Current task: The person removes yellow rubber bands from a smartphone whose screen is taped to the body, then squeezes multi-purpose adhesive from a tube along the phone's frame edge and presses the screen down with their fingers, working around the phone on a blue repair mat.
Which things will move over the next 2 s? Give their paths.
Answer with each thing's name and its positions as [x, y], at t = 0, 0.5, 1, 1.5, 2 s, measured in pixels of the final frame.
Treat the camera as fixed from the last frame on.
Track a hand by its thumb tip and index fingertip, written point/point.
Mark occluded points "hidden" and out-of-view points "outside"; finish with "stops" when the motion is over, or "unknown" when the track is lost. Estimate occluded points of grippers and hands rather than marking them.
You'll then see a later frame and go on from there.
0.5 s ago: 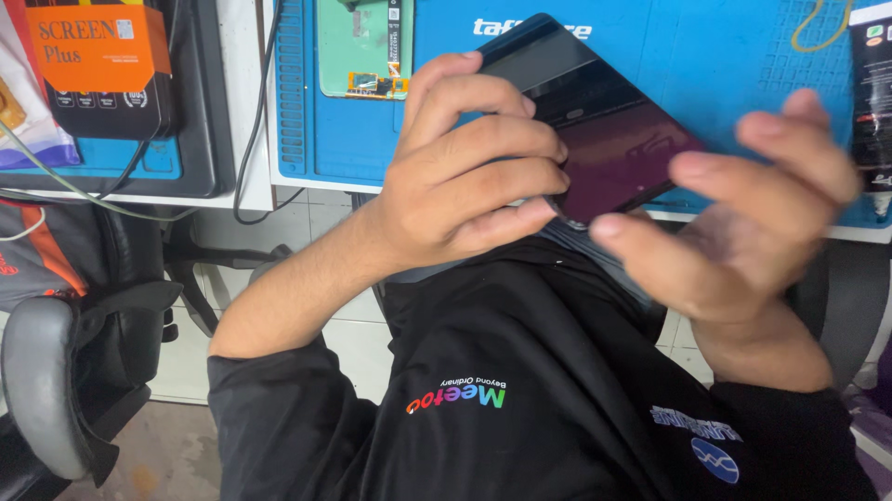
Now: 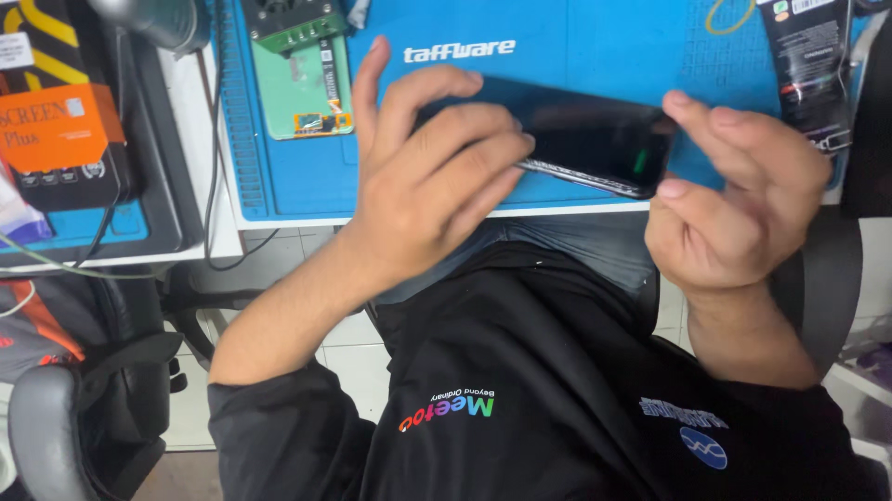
black smartphone: [555, 135] [549, 136] [558, 138] [532, 139] [546, 154]
black adhesive tube: [811, 72] [811, 72] [811, 72] [811, 72] [708, 34]
left hand: [509, 167]/[520, 142] [478, 156]/[484, 87] [467, 159]/[441, 90] [441, 169]/[459, 139] [460, 197]/[506, 162]
right hand: [673, 151]/[678, 167] [650, 158]/[637, 171] [590, 191]/[567, 177] [563, 231]/[553, 203] [710, 97]/[800, 10]

